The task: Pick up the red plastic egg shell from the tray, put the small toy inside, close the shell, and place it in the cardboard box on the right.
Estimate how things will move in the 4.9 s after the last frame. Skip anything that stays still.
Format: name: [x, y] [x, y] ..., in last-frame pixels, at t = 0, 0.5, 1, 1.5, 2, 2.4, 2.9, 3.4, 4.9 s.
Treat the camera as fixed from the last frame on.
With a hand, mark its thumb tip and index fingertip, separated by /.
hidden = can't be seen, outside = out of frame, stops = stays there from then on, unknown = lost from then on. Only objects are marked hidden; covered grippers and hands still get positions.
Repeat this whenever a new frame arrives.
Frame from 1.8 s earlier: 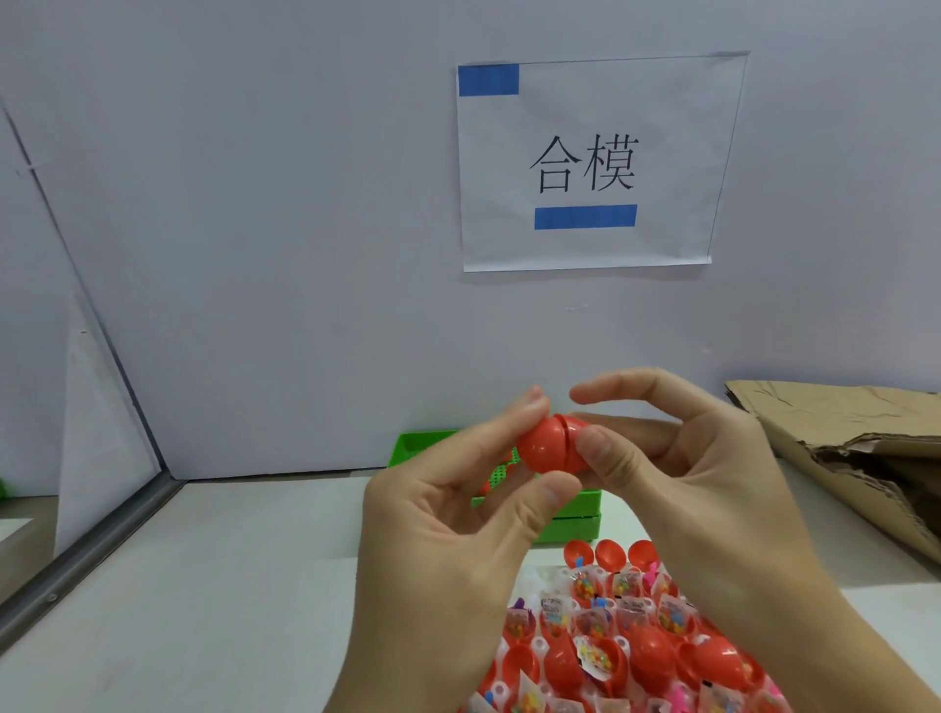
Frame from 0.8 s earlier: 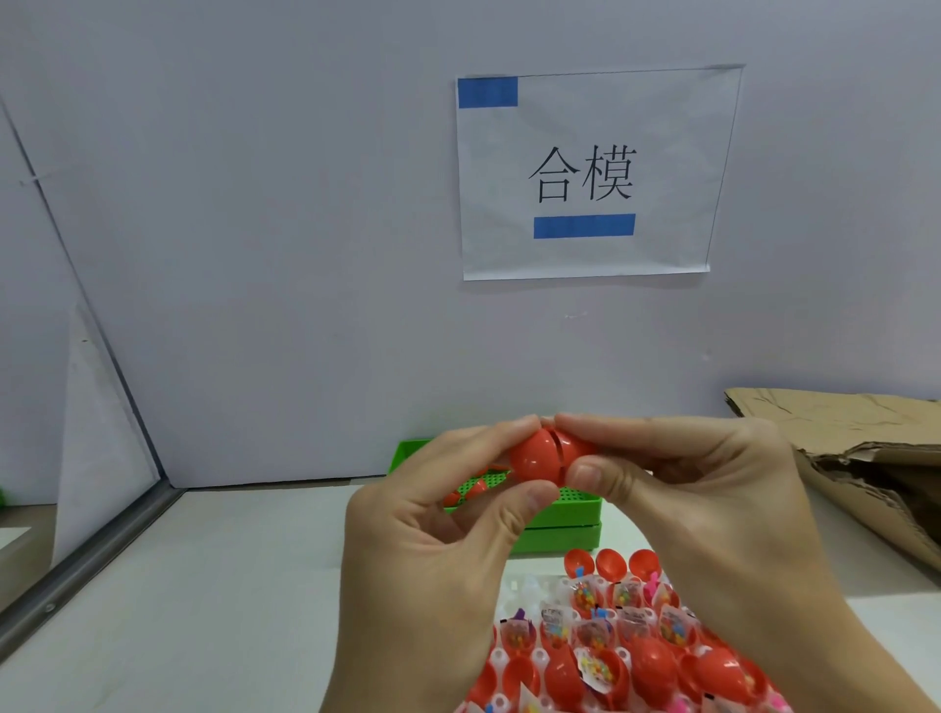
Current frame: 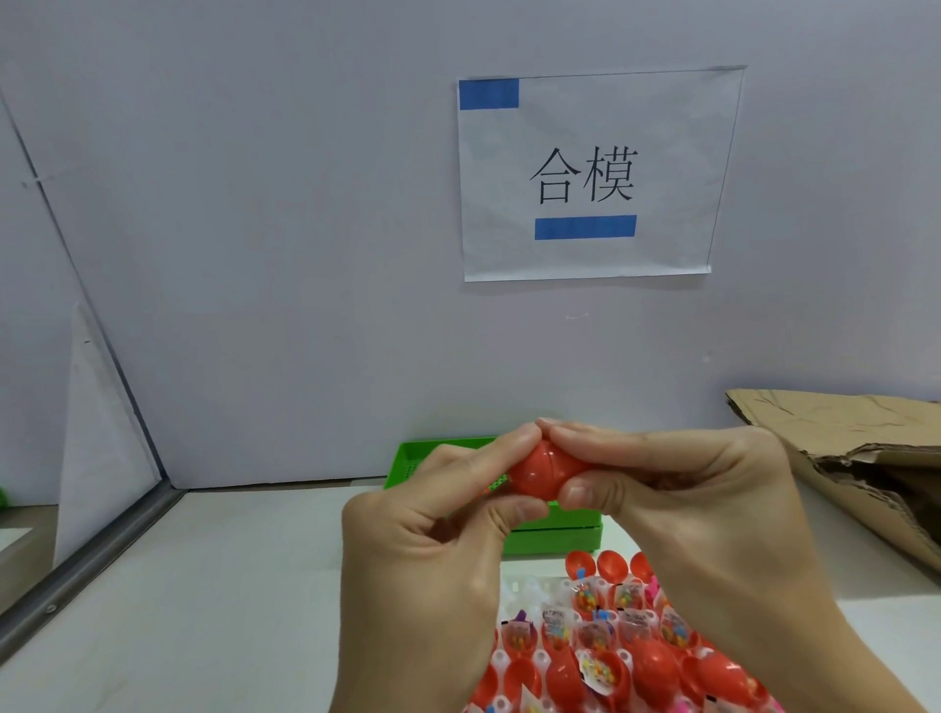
red plastic egg shell: [545, 469] [544, 491] [535, 476] [686, 390] [869, 429] [887, 440] stops
red plastic egg shell: [585, 581] [585, 581] [585, 581] [585, 581] [585, 581] [585, 581] [585, 581] [582, 579] [587, 532]
small toy packet with blue piece: [590, 594] [590, 594] [590, 594] [590, 594] [590, 594] [590, 594] [590, 594] hidden [564, 507]
left hand: [537, 500]/[554, 431] [535, 510]/[550, 428] [503, 492]/[522, 429] [563, 515]/[534, 389] [506, 466]/[496, 392] [474, 497]/[488, 473] [472, 492]/[493, 476] [491, 504]/[508, 482] [613, 524]/[590, 498]
right hand: [565, 505]/[555, 443] [527, 513]/[528, 462] [547, 466]/[511, 460] [665, 379]/[671, 380] [821, 424]/[850, 395] [583, 540]/[555, 531] [577, 577]/[548, 554] [579, 586]/[551, 571] [574, 508]/[557, 483]

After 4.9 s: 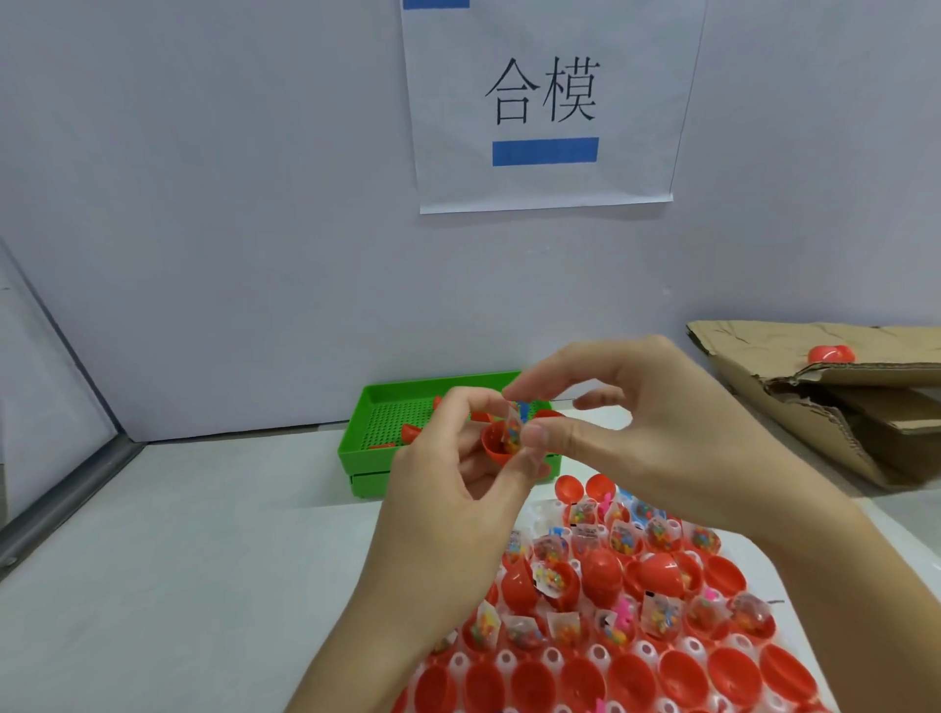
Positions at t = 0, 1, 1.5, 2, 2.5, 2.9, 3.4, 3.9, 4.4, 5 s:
red plastic egg shell: [518, 438] [523, 429] [539, 440] [526, 417] [511, 422] [512, 408] [502, 409] [493, 401] [487, 399] [485, 410]
small toy packet with blue piece: [512, 428] [522, 417] [522, 416] [506, 410] [507, 424] [512, 418] hidden hidden hidden hidden
left hand: [554, 437]/[535, 416] [531, 426]/[530, 408] [541, 440]/[546, 428] [523, 430]/[526, 419] [523, 434]/[536, 411] [520, 428]/[509, 347] [522, 445]/[514, 376] [515, 436]/[506, 368] [511, 438]/[501, 361] [506, 444]/[502, 377]
right hand: [517, 425]/[502, 403] [536, 413]/[523, 401] [520, 410]/[515, 406] [575, 448]/[540, 410] [520, 441]/[499, 405] [520, 427]/[499, 387] [520, 427]/[504, 379] [523, 427]/[509, 381] [517, 414]/[504, 386] [500, 433]/[502, 398]

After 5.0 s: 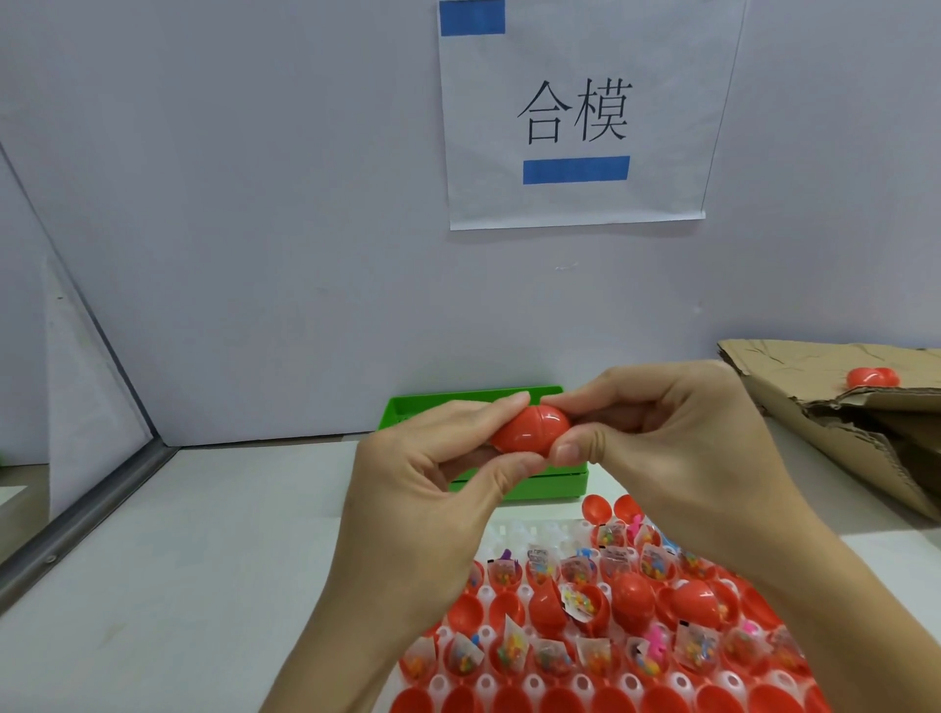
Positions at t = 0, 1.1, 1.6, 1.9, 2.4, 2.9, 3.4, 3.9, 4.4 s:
red plastic egg shell: [531, 431] [533, 409] [528, 407] [526, 420] [513, 410] [518, 406] [518, 395] [516, 405] [523, 420]
left hand: [543, 463]/[539, 396] [552, 426]/[547, 370] [544, 442]/[543, 368] [521, 448]/[540, 401] [533, 428]/[531, 382] [559, 425]/[515, 375] [530, 430]/[511, 354] [537, 429]/[523, 371] [516, 409]/[526, 399]
right hand: [537, 452]/[540, 417] [554, 440]/[546, 385] [563, 438]/[549, 382] [546, 436]/[545, 406] [524, 432]/[521, 381] [522, 439]/[530, 379] [520, 414]/[482, 404] [543, 407]/[502, 391] [518, 452]/[518, 398]

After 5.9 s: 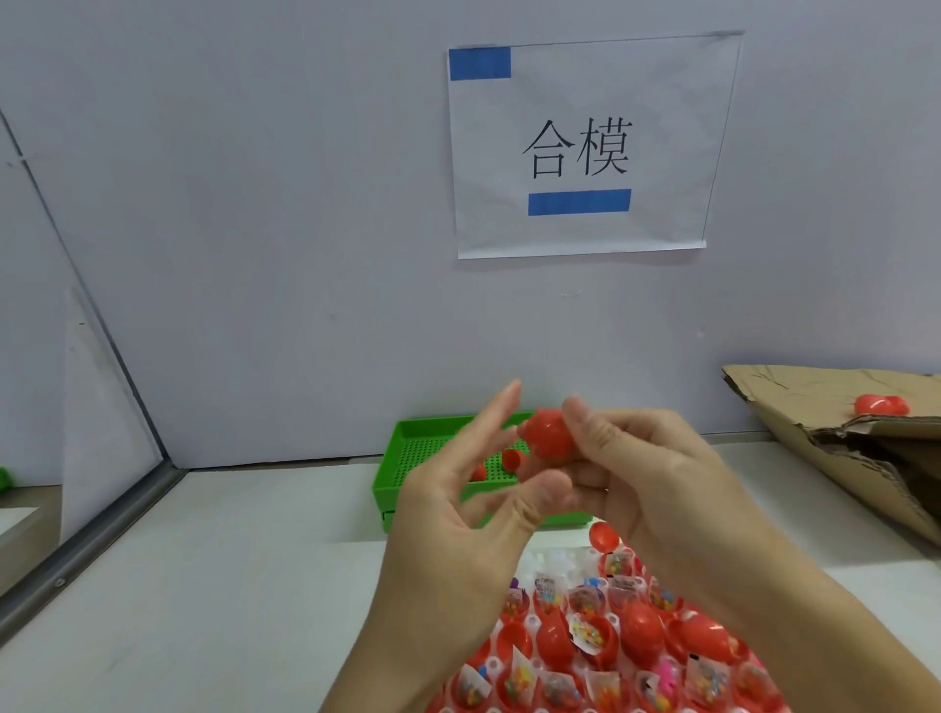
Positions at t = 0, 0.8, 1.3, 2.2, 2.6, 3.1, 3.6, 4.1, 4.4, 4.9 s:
red plastic egg shell: [881, 406] [881, 406] [881, 406] [875, 401] [788, 342] [518, 459] [533, 496] [520, 438] [517, 451] [517, 451]
red plastic egg shell: [550, 435] [690, 414] hidden hidden hidden hidden hidden hidden hidden hidden
small toy packet with white label: hidden hidden hidden hidden hidden [513, 457] [525, 482] [451, 392] [436, 418] [444, 456]
left hand: [578, 478]/[533, 384] [620, 512]/[546, 397] [607, 458]/[535, 414] [520, 491]/[526, 441] [600, 493]/[611, 454] [536, 485]/[518, 440] [536, 486]/[541, 501] [449, 400]/[456, 411] [426, 426]/[427, 422] [420, 420]/[413, 401]
right hand: [562, 398]/[512, 438] [694, 402]/[688, 408] outside [849, 411]/[869, 401] [760, 356]/[751, 309] [504, 529]/[494, 437] [534, 511]/[521, 475] [516, 437]/[522, 413] [554, 457]/[524, 422] [597, 440]/[561, 411]

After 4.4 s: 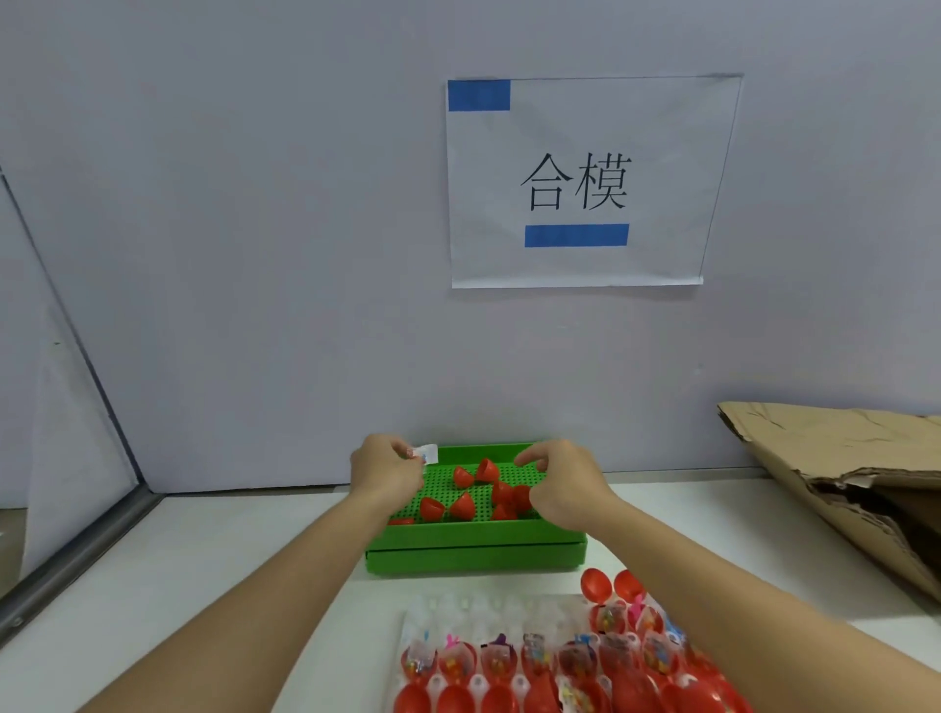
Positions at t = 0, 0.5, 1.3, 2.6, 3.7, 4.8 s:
red plastic egg shell: [603, 601] [603, 601] [603, 601] [602, 597] [587, 557] [613, 555]
small toy packet with white label: [425, 454] [432, 497] stops
small clear toy packet: [610, 617] [610, 617] [610, 617] [608, 616] [562, 564] [587, 540]
left hand: [414, 459]/[415, 455] [408, 455]/[402, 434] [405, 493]/[411, 548] [571, 586]/[585, 594] [604, 582]/[569, 558] [614, 568]/[595, 531]
right hand: [546, 496]/[516, 458] [591, 484]/[554, 451] [670, 514]/[657, 551] [599, 562]/[577, 571] [615, 500]/[590, 498] [604, 519]/[581, 518]

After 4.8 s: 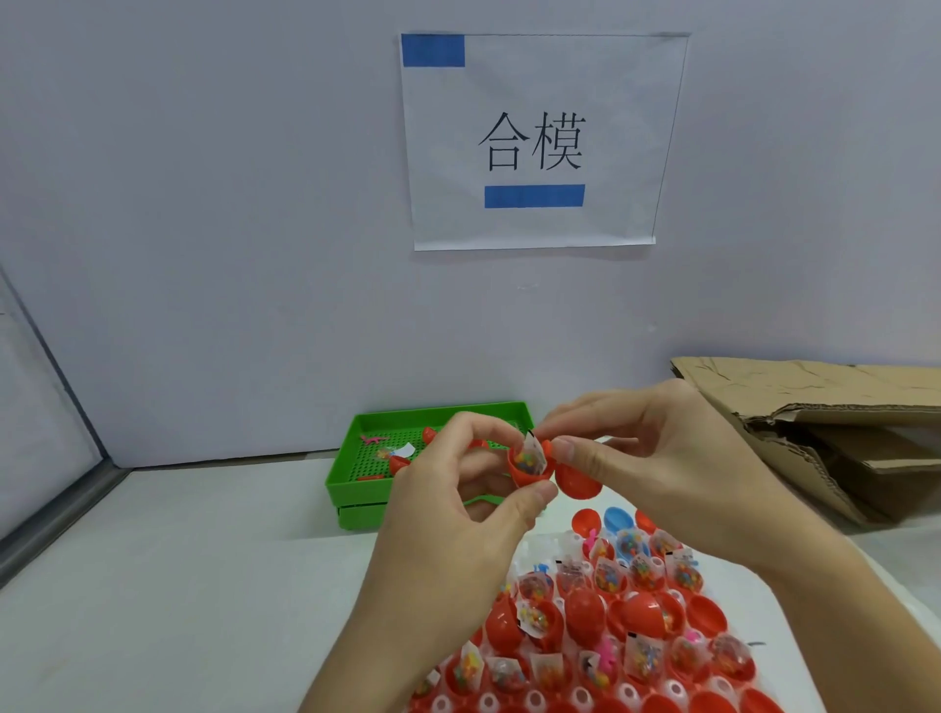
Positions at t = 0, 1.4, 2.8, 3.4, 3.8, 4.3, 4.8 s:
red plastic egg shell: [553, 469] [550, 460] [538, 465] [547, 468] [538, 472] [496, 447] [494, 432]
small clear toy packet: [529, 456] [527, 438] [522, 442] [519, 439] [512, 444] [465, 430] [466, 427]
left hand: [558, 486]/[540, 452] [552, 468]/[544, 435] [534, 459]/[553, 402] [531, 472]/[531, 413] [535, 468]/[533, 409] [464, 435]/[485, 410] [464, 437]/[475, 407]
right hand: [549, 444]/[529, 444] [550, 453]/[523, 409] [537, 450]/[518, 436] [523, 446]/[513, 438] [529, 461]/[524, 442] [527, 421]/[499, 388] [517, 447]/[501, 429]

